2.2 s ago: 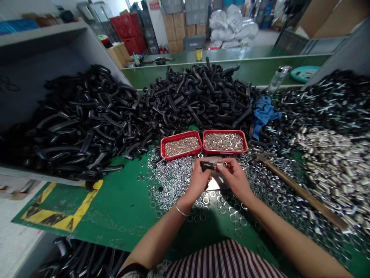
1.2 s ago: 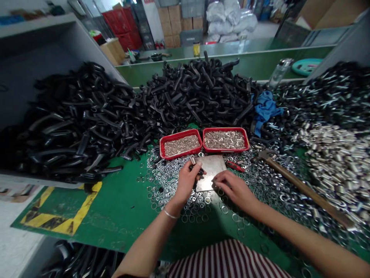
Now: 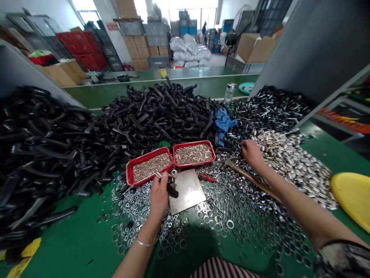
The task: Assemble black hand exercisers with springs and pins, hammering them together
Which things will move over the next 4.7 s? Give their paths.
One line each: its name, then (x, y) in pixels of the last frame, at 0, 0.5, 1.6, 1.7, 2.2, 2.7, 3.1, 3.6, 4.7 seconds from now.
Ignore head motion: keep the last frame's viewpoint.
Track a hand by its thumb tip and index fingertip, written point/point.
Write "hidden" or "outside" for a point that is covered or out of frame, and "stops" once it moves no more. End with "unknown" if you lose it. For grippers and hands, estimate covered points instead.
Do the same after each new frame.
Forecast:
black exerciser handle with pivot head: (172, 189) (183, 200) (178, 198) (179, 200) (178, 201) (179, 192) (176, 197) (174, 199) (180, 202)
silver spring: (158, 175) (173, 182) (167, 177) (167, 178) (168, 178) (170, 181) (167, 184) (167, 184) (171, 191)
adjusting screw with black knob: hidden hidden (187, 184) (185, 185) (186, 190) (183, 191) (180, 194) (181, 193) hidden
left hand: (166, 173)/(170, 176) (181, 181)/(185, 186) (174, 177)/(178, 179) (174, 177)/(179, 179) (175, 178)/(179, 181) (176, 183)/(175, 185) (173, 185)/(174, 188) (170, 184)/(176, 185) (177, 190)/(179, 191)
right hand: (243, 148)/(240, 146) (236, 149)/(234, 149) (192, 184)/(193, 179) (190, 185)/(190, 180) (186, 192)/(185, 189) (181, 184)/(182, 199) (179, 189)/(184, 210) (178, 195)/(184, 201) (181, 204)/(185, 208)

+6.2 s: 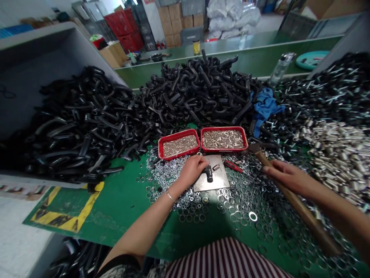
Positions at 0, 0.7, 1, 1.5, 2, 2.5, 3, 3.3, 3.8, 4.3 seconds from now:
black exerciser handle with pivot head: (208, 174) (209, 173) (208, 173) (215, 184) (210, 175) (218, 186) (211, 193) (215, 185) (224, 189) (223, 188)
curved black exerciser handle: hidden hidden hidden hidden hidden (126, 169) (145, 160) (160, 153) (208, 178) (209, 165)
silver spring: (216, 168) (216, 168) (216, 168) (228, 180) (225, 170) (238, 172) (225, 174) (216, 165) (222, 164) (217, 168)
wooden-handled hammer: (292, 198) (251, 178) (252, 178) (259, 188) stops
left hand: (207, 163)/(205, 166) (213, 183)/(208, 156) (214, 183)/(207, 159) (175, 153)/(177, 143) (157, 150)/(158, 146) (119, 178)/(120, 171) (149, 165)/(156, 160) (167, 159)/(163, 158) (212, 164)/(213, 171) (215, 165)/(214, 169)
right hand: (261, 169)/(266, 174) (238, 180)/(231, 171) (241, 173)/(236, 162) (227, 186)/(220, 178) (219, 172)/(217, 166) (230, 174)/(226, 171) (221, 174)/(215, 175) (214, 165)/(213, 172) (221, 166)/(224, 172) (219, 166)/(222, 170)

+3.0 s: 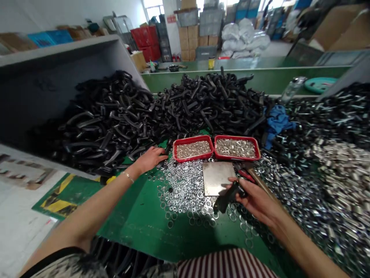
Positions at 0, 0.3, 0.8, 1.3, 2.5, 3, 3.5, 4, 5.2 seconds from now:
black exerciser handle with pivot head: (227, 198) (229, 191) (238, 196) (237, 195) (222, 187) (222, 187) (222, 187) (222, 187) (227, 186)
curved black exerciser handle: (163, 159) (180, 154) (224, 183) (225, 171) (214, 178) (214, 178) (214, 178) (222, 169) (223, 170)
silver spring: (241, 181) (231, 172) (237, 172) (232, 174) (227, 174) (227, 174) (227, 174) (226, 175) hidden
wooden-handled hammer: (262, 186) (262, 186) (262, 186) (262, 186) (262, 186) (262, 186) (262, 186) hidden (274, 192)
small metal pin: hidden hidden hidden hidden hidden (229, 145) (220, 173) (220, 172) hidden
small metal pin: hidden hidden hidden hidden hidden (231, 144) (236, 166) (228, 168) hidden
left hand: (164, 164)/(171, 161) (188, 159)/(183, 158) (230, 170)/(229, 177) (233, 171)/(229, 175) (225, 155)/(222, 156) (227, 146)/(227, 147) (219, 174)/(217, 174) (222, 174)/(221, 176) (224, 188)/(227, 176)
right hand: (239, 180)/(232, 181) (231, 171)/(228, 178) (238, 173)/(241, 179) (236, 172)/(239, 177) (232, 149)/(233, 149) (233, 145)/(232, 146) (237, 166)/(237, 167) (230, 166)/(230, 169) (253, 183)/(248, 175)

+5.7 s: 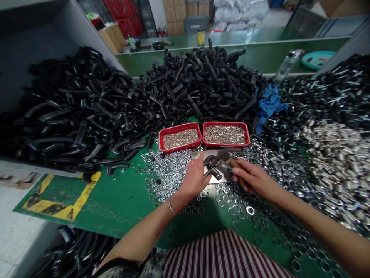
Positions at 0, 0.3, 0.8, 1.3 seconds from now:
black exerciser handle with pivot head: (214, 172) (202, 174) (200, 168) (199, 170)
curved black exerciser handle: (207, 161) (211, 173) stops
wooden-handled hammer: (257, 180) (297, 179) stops
red-handled tool: (236, 161) (236, 161) (239, 146) (214, 146)
left hand: (211, 174)/(205, 152) (206, 167)/(200, 153) (206, 171)/(203, 160) (205, 171)/(202, 160)
right hand: (233, 169)/(227, 164) (272, 152)/(271, 150) (237, 154)/(239, 151) (208, 151)/(210, 152)

